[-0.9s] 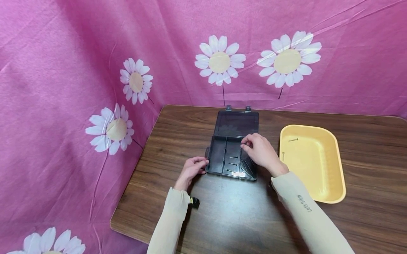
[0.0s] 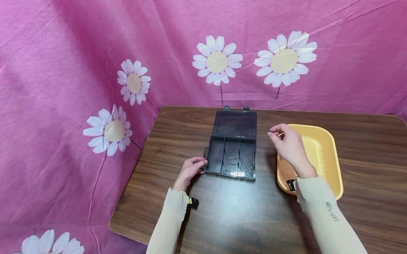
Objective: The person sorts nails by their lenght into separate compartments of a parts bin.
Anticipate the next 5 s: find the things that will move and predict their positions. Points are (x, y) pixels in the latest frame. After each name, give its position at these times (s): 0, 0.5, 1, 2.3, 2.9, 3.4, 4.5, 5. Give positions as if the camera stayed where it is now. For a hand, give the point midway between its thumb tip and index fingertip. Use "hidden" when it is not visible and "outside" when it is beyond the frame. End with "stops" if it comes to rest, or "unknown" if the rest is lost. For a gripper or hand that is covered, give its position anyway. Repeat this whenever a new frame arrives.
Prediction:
short metal nail: (291, 139) (291, 139) (291, 139) (290, 147) (290, 148) (290, 148) (292, 139) (293, 136)
right hand: (276, 132) (296, 130) (300, 139) (301, 150) (302, 153) (300, 154) (301, 141) (303, 138)

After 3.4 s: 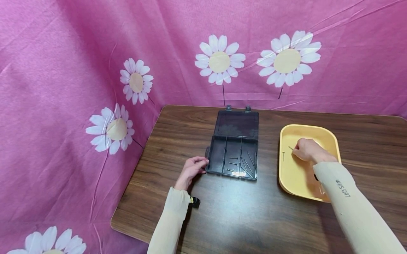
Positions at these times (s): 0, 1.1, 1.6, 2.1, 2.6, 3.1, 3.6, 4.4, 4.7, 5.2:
short metal nail: (293, 149) (295, 140) (295, 136) (294, 133) (281, 130) (262, 133) (246, 140) (235, 146) stops
right hand: (302, 154) (304, 142) (306, 139) (304, 135) (290, 132) (271, 135) (255, 141) (242, 148) stops

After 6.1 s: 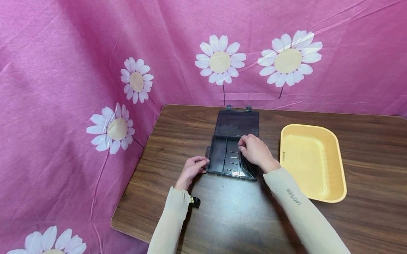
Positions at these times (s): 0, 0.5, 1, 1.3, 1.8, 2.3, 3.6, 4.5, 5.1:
short metal nail: (284, 156) (284, 156) (284, 156) (284, 156) (284, 156) (284, 156) (284, 156) (290, 148) (295, 140)
right hand: (246, 147) (257, 139) (286, 135) (296, 141) (296, 152) (292, 155) (292, 156) (297, 145) (301, 140)

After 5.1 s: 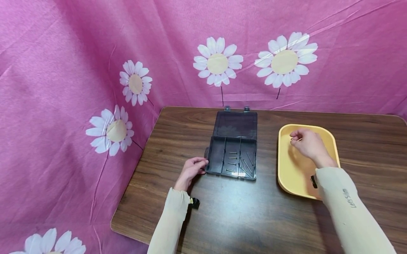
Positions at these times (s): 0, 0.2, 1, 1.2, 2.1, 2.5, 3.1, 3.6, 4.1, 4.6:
short metal nail: (293, 140) (293, 137) (284, 131) (281, 131) (266, 131) (255, 133) (240, 137) (236, 141) (233, 143) (232, 145)
right hand: (298, 140) (298, 138) (291, 133) (287, 132) (271, 131) (259, 133) (244, 137) (242, 141) (239, 143) (237, 144)

